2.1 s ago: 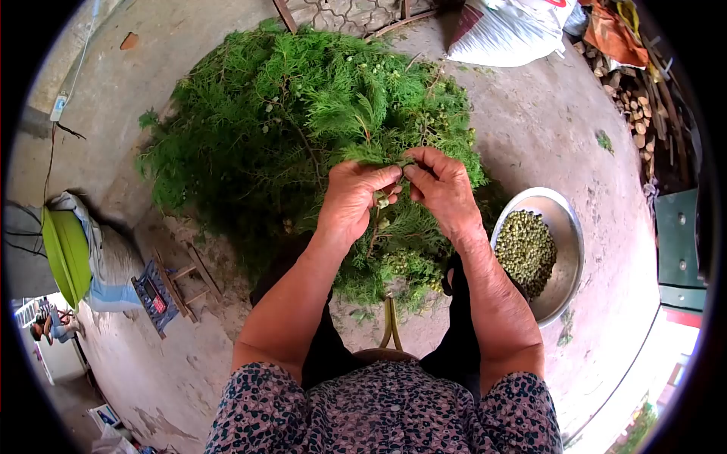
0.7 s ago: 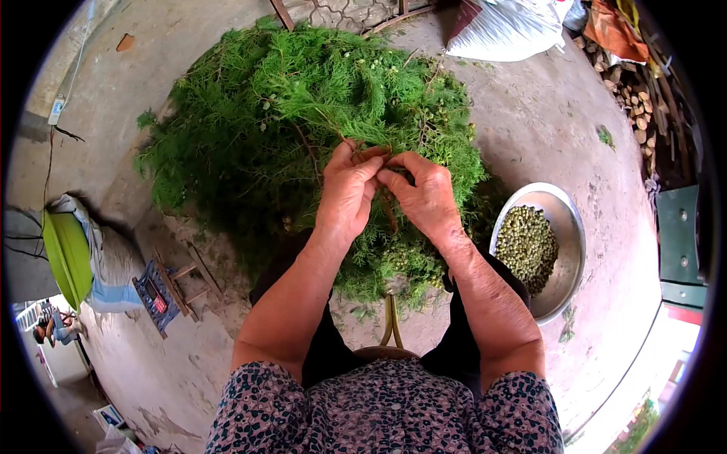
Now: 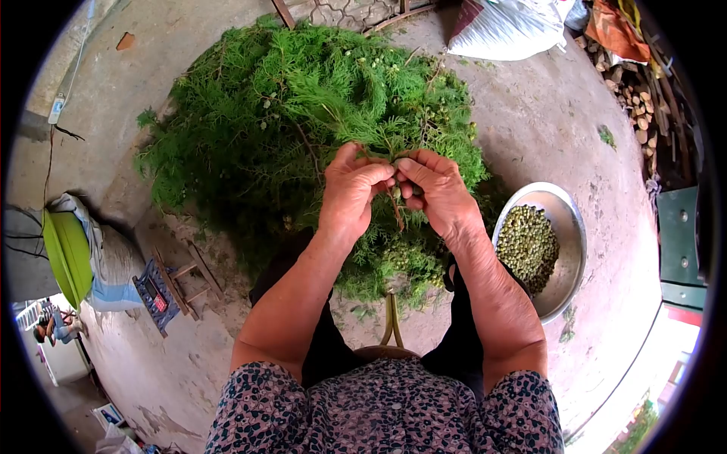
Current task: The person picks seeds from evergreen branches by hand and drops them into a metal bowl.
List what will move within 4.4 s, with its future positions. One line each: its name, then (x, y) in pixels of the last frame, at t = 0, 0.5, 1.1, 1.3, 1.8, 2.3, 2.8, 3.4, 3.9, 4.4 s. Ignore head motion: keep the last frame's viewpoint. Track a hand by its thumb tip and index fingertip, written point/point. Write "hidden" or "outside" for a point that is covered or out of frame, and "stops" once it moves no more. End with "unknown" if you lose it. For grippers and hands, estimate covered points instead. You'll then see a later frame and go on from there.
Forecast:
small evergreen sprig: (358, 136) (347, 131) (351, 134) (346, 130) (339, 130) (342, 128) (392, 122) (442, 170) (470, 195) (614, 318)
left hand: (388, 166)/(379, 151) (383, 158)/(372, 138) (384, 159)/(373, 140) (382, 158)/(373, 143) (372, 149)/(363, 139) (390, 159)/(365, 143) (404, 180)/(404, 176) (395, 170)/(397, 169) (432, 199)/(434, 193) (316, 147)/(319, 143)
right hand: (403, 160)/(397, 165) (411, 161)/(401, 161) (405, 170)/(401, 164) (420, 159)/(411, 155) (392, 186)/(388, 176) (403, 178)/(403, 167) (413, 165)/(408, 167) (578, 211)/(580, 202) (445, 223)/(437, 222) (599, 341)/(604, 331)

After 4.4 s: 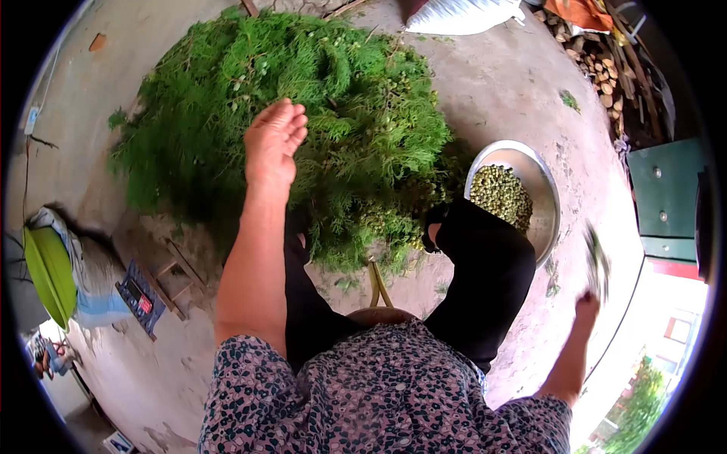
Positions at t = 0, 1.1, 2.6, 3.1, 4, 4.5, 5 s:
evergreen branch with pale seed cones: hidden (279, 187) (369, 200) (364, 210) (371, 211) (353, 191) (353, 187)
left hand: (290, 104)/(292, 102) (144, 181)/(149, 177) (380, 254)/(371, 263) (374, 271)/(370, 277) (382, 237)/(383, 242) (385, 238)/(384, 238) (387, 236)/(387, 234)
right hand: (586, 284)/(589, 275) (297, 183)/(300, 163) (433, 252)/(429, 246) (376, 254)/(376, 239) (399, 263)/(396, 250) (397, 250)/(392, 241) (400, 242)/(395, 236)

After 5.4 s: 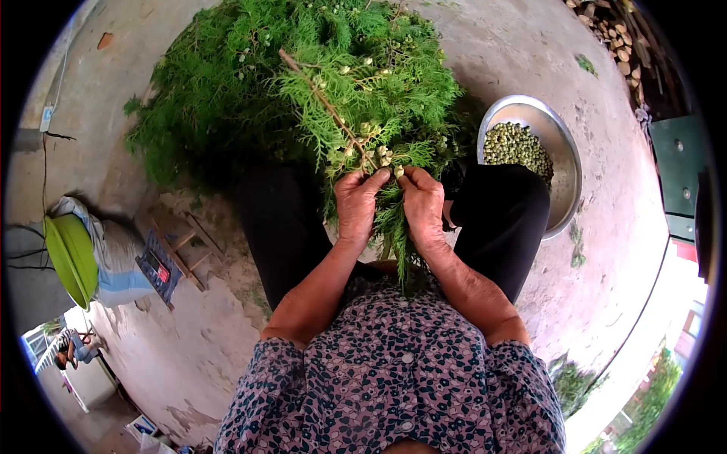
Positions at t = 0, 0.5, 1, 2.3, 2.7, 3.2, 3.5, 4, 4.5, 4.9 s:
evergreen branch with pale seed cones: (360, 145) (333, 146) (335, 146) (345, 148) (355, 146) (369, 149) (355, 149) (361, 150) stops
left hand: (384, 171)/(384, 173) (362, 166)/(360, 170) (363, 168)/(363, 170) (363, 168)/(366, 174) (372, 175)/(372, 183) (378, 178)/(380, 184) (368, 171)/(371, 178) (379, 175)/(380, 174) (377, 180)/(380, 182) (374, 175)/(377, 176)
right hand: (402, 176)/(403, 172) (426, 160)/(427, 162) (380, 178)/(377, 179) (427, 159)/(424, 163) (419, 156)/(415, 151) (389, 172)/(393, 176) (465, 150)/(465, 149) (479, 154)/(478, 148) (398, 181)/(392, 184) (444, 160)/(438, 160)

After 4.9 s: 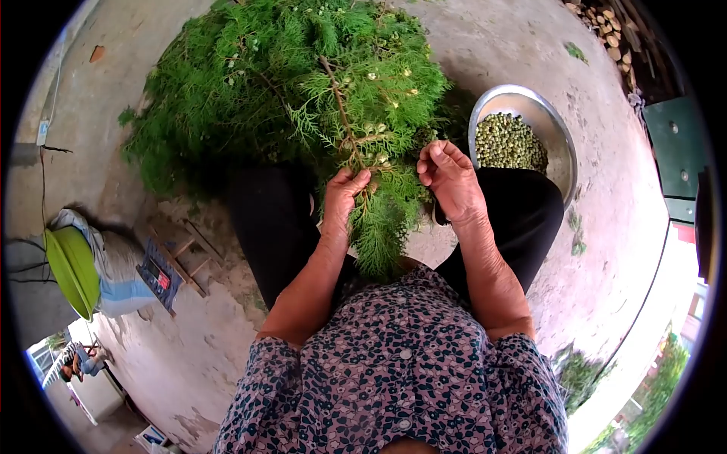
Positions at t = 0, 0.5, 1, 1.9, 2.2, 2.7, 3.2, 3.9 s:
evergreen branch with pale seed cones: (354, 145) (363, 145) (373, 145) (373, 144) (379, 145) (388, 146) (377, 145) (370, 141)
left hand: (366, 169)/(368, 170) (377, 174)/(375, 174) (382, 182)/(378, 184) (379, 183)/(374, 186) (380, 186)/(379, 188) (385, 191)/(388, 187) (381, 187)/(382, 184) (375, 181)/(366, 193)
right hand: (433, 149)/(428, 150) (396, 168)/(388, 172) (398, 168)/(390, 173) (383, 179)/(386, 177) (392, 172)/(389, 164) (397, 176)/(393, 166) (395, 173)/(390, 171) (402, 171)/(401, 169)

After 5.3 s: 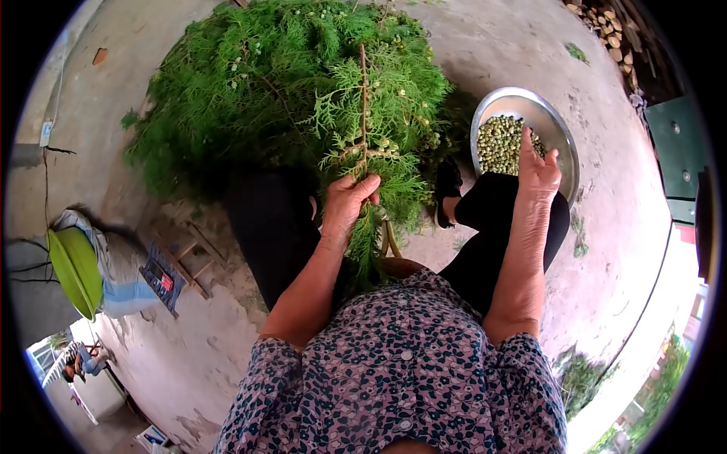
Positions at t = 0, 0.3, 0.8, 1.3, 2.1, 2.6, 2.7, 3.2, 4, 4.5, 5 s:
evergreen branch with pale seed cones: (366, 142) (365, 141) (390, 140) (409, 154) (354, 146) (351, 133) (351, 134) (354, 134) (370, 135) (371, 136) (382, 134)
left hand: (377, 177)/(377, 182) (378, 179)/(378, 183) (376, 183)/(378, 185) (357, 174)/(346, 158) (365, 174)/(360, 163) (373, 186)/(369, 173) (373, 187)/(372, 176) (369, 185)/(365, 179) (371, 190)/(373, 183) (370, 187)/(374, 182) (377, 190)/(380, 185)
right hand: (550, 146)/(536, 135) (436, 155)/(430, 157) (461, 126)/(456, 118) (480, 131)/(474, 135) (370, 216)/(374, 203) (384, 186)/(393, 176) (375, 186)/(387, 175) (393, 175)/(385, 183) (382, 179)/(385, 179) (413, 168)/(407, 172) (490, 142)/(481, 141)

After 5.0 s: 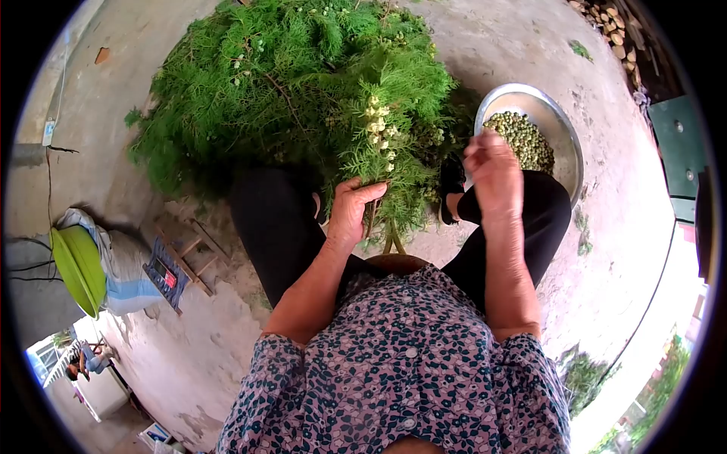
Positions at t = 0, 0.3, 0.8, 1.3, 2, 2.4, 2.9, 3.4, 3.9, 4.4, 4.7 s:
evergreen branch with pale seed cones: (386, 129) (395, 134) (390, 133) (398, 132) (409, 136) (376, 132) (372, 133) (373, 134) (363, 134) (373, 134) (371, 132)
left hand: (382, 186)/(384, 180) (384, 191)/(388, 187) (384, 190)/(388, 186) (390, 191)/(393, 185) (393, 200)/(397, 197) (379, 187)/(381, 187) (380, 181)/(380, 181) (380, 183)/(379, 185) (373, 175)/(372, 180) (376, 180)/(378, 188) (372, 177)/(374, 188)
right hand: (495, 137)/(486, 136) (389, 179)/(397, 166) (429, 152)/(423, 153) (421, 158)/(420, 145) (431, 160)/(433, 154) (535, 138)/(543, 131) (398, 187)/(406, 183) (431, 156)/(424, 158) (400, 185)/(395, 179) (414, 180)/(409, 183) (513, 149)/(520, 137)

